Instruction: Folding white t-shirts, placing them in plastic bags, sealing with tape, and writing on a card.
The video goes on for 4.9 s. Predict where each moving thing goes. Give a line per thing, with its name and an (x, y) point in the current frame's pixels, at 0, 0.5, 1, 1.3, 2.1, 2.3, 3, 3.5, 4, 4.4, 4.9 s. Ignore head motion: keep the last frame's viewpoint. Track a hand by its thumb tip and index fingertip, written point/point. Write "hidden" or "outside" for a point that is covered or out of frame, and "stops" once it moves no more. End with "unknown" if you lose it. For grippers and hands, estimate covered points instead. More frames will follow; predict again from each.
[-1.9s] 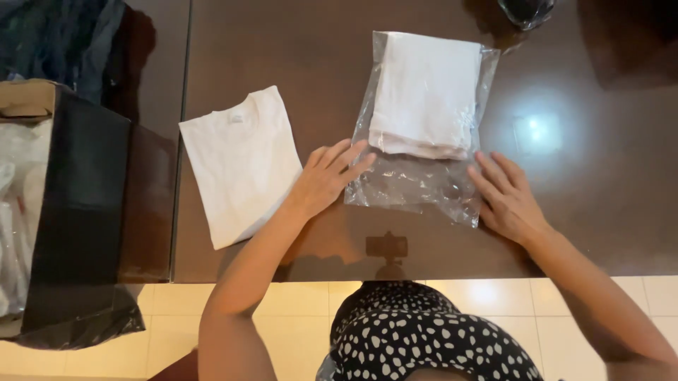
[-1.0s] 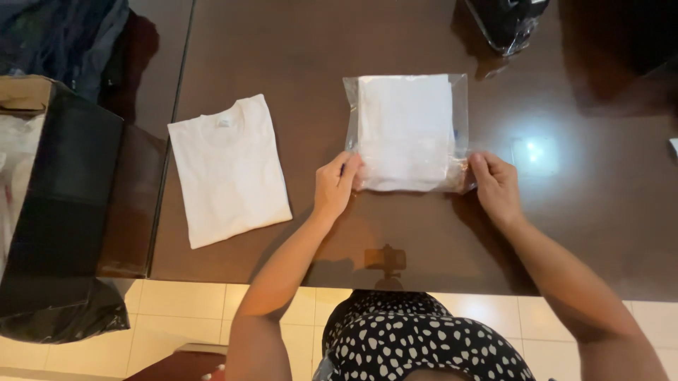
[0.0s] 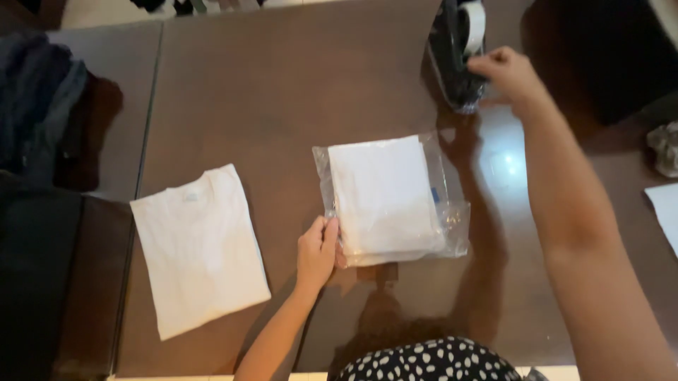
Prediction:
clear plastic bag with blue logo: (389, 201) (387, 201) (389, 203) (389, 202) (385, 205) (388, 204) (387, 201) (392, 199) (389, 203) (399, 180) (398, 218)
stack of folded white t-shirts: (386, 200) (384, 200) (385, 202) (386, 201) (383, 204) (385, 203) (383, 201) (387, 200) (385, 203) (399, 180) (399, 218)
left hand: (335, 224)/(331, 246) (334, 222)/(331, 243) (334, 226)/(339, 241) (337, 227)/(341, 241) (330, 227)/(332, 247) (330, 226)/(334, 246) (329, 226)/(332, 246) (333, 227)/(337, 246) (321, 220)/(316, 218) (354, 185)/(345, 155) (347, 246)/(355, 237)
right hand: (468, 69)/(476, 69) (499, 73)/(500, 72) (481, 123)/(482, 118) (461, 151)/(446, 133) (483, 77)/(500, 66) (484, 54)/(489, 63) (494, 75)/(499, 88) (389, 196)/(378, 179) (390, 175)/(391, 143) (445, 163)/(439, 133) (472, 265)/(463, 248)

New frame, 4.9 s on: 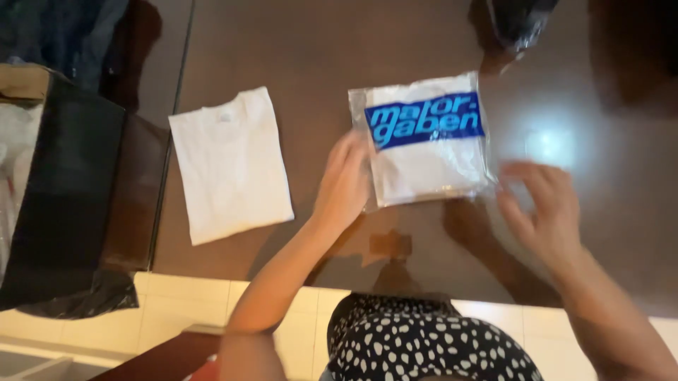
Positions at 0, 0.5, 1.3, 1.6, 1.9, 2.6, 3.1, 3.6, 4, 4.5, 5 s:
clear plastic bag with blue logo: (423, 141) (413, 135) (413, 135) (416, 137) (421, 139) (438, 187) (432, 194) (426, 189) (432, 192) (407, 197) (402, 194)
stack of folded white t-shirts: (424, 140) (415, 135) (415, 135) (418, 138) (422, 138) (440, 187) (432, 193) (425, 189) (432, 192) stops
left hand: (369, 161)/(378, 152) (412, 119)/(403, 87) (409, 116)/(401, 93) (373, 123)/(359, 97) (362, 125)/(348, 113) (402, 161)/(410, 128) (418, 183)/(409, 165) (407, 180)/(400, 164) (401, 222)/(409, 205) (271, 204)/(287, 204) (295, 161)/(298, 157)
right hand: (493, 187)/(486, 170) (412, 104)/(415, 80) (407, 104)/(415, 83) (448, 103)/(461, 82) (469, 112)/(475, 99) (461, 168)/(456, 151) (410, 159)/(414, 135) (413, 146)/(415, 139) (424, 179)/(409, 156) (482, 157)/(496, 126) (477, 174)/(499, 152)

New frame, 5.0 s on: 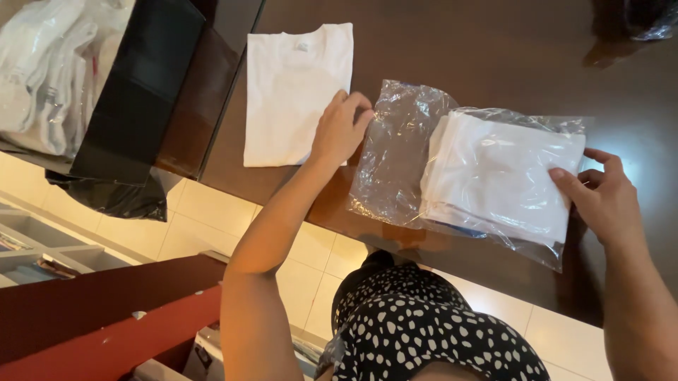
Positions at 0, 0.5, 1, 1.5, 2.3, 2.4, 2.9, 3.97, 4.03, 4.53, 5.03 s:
clear plastic bag with blue logo: (469, 171) (470, 168) (461, 166) (459, 167) (449, 166) (449, 166) (443, 161) (485, 166) (493, 163) (618, 167) (515, 180)
stack of folded white t-shirts: (500, 178) (502, 178) (489, 175) (489, 175) (489, 175) (489, 175) (489, 175) (506, 177) (518, 173) (505, 170) (510, 181)
left hand: (366, 111)/(370, 109) (392, 95)/(390, 100) (364, 91)/(369, 91) (367, 101)/(366, 91) (378, 114)/(372, 92) (377, 116)/(372, 97) (374, 115)/(381, 117) (478, 168)/(482, 145) (488, 166)/(489, 132) (468, 198)/(467, 195) (408, 166)/(450, 177)
right hand: (556, 172)/(586, 156) (553, 173)/(585, 157) (499, 136)/(507, 119) (390, 96)/(368, 90) (374, 103)/(379, 106) (378, 102)/(381, 106) (388, 96)/(396, 100) (576, 197)/(576, 193) (585, 200)/(593, 194) outside (586, 201)/(614, 211)

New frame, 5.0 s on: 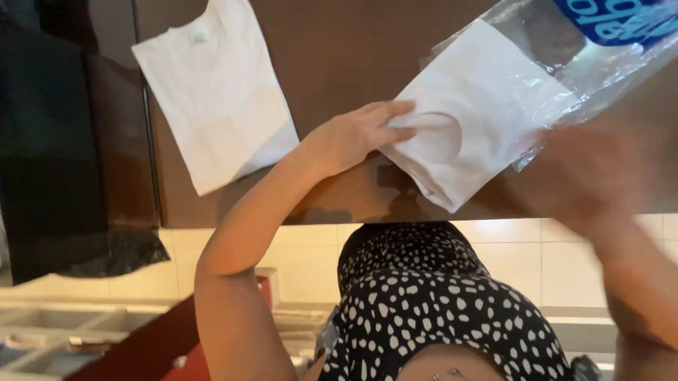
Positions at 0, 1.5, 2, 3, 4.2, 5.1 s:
clear plastic bag with blue logo: (561, 58) (561, 58) (561, 58) (561, 58) (527, 46) (487, 82)
stack of folded white t-shirts: (477, 114) (466, 132) (461, 127) (459, 125) (471, 150) (470, 149)
left hand: (366, 140)/(412, 135) (397, 173)/(413, 149) (416, 133)/(421, 127) (432, 162)/(439, 163) (411, 126)/(405, 93) (402, 177)/(392, 191)
right hand: (563, 108)/(597, 108) (445, 210)/(440, 186) (475, 184)/(462, 159) (455, 221)/(474, 146) (532, 164)/(569, 141) (524, 199)/(534, 202)

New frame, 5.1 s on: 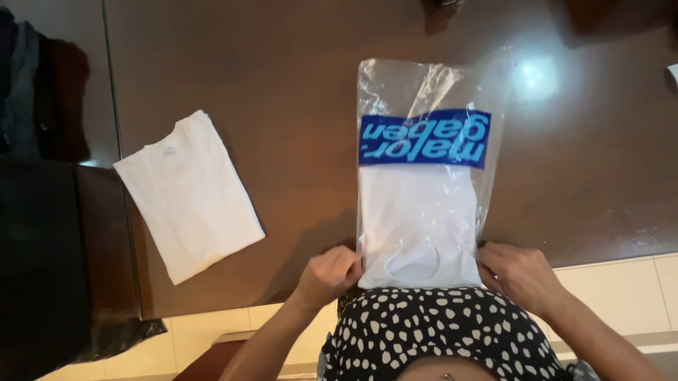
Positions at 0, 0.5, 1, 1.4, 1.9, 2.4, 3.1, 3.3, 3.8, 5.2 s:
clear plastic bag with blue logo: (424, 164) (448, 199) (378, 271) (354, 220) (369, 182) (360, 198) (360, 200) (357, 200) (353, 212) (351, 195)
stack of folded white t-shirts: (417, 224) (433, 174) (450, 160) (397, 157) (374, 132) (371, 141) (371, 141) (371, 141) (371, 141) (366, 146)
left hand: (356, 258)/(349, 272) (266, 186)/(260, 219) (334, 306)/(337, 316) (292, 221)/(295, 218) (342, 221)/(328, 188) (379, 265)/(380, 264) (369, 279)/(381, 267) (370, 272)/(380, 260) (369, 278)/(370, 276) (385, 265)/(392, 257)
right hand: (476, 262)/(487, 264) (625, 119)/(616, 134) (329, 18)/(342, 39) (432, 165)/(457, 186) (463, 135)/(478, 105) (438, 271)/(431, 262) (417, 236)/(406, 202) (423, 231)/(402, 220) (403, 246)/(399, 199) (396, 235)/(393, 185)

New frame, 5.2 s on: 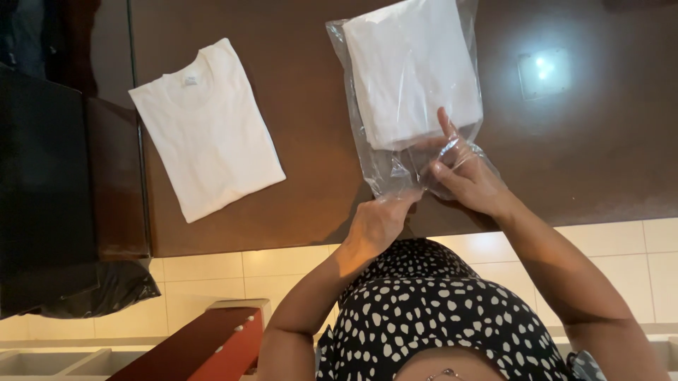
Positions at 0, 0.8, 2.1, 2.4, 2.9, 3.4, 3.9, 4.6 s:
stack of folded white t-shirts: (412, 72) (411, 70) (415, 73) (415, 73) (415, 73) (412, 97) (415, 92) (418, 81)
left hand: (417, 202)/(423, 197) (414, 209)/(411, 211) (364, 199)/(383, 195) (370, 214)/(379, 205) (368, 156)/(392, 150) (351, 141)/(357, 158) (419, 119)/(420, 99) (455, 118)/(450, 137)
right hand: (433, 169)/(434, 118) (424, 157)/(414, 125) (465, 198)/(440, 164) (509, 230)/(508, 228) (487, 169)/(464, 146) (495, 132)/(481, 148) (487, 126)/(481, 152) (511, 157)/(515, 146)

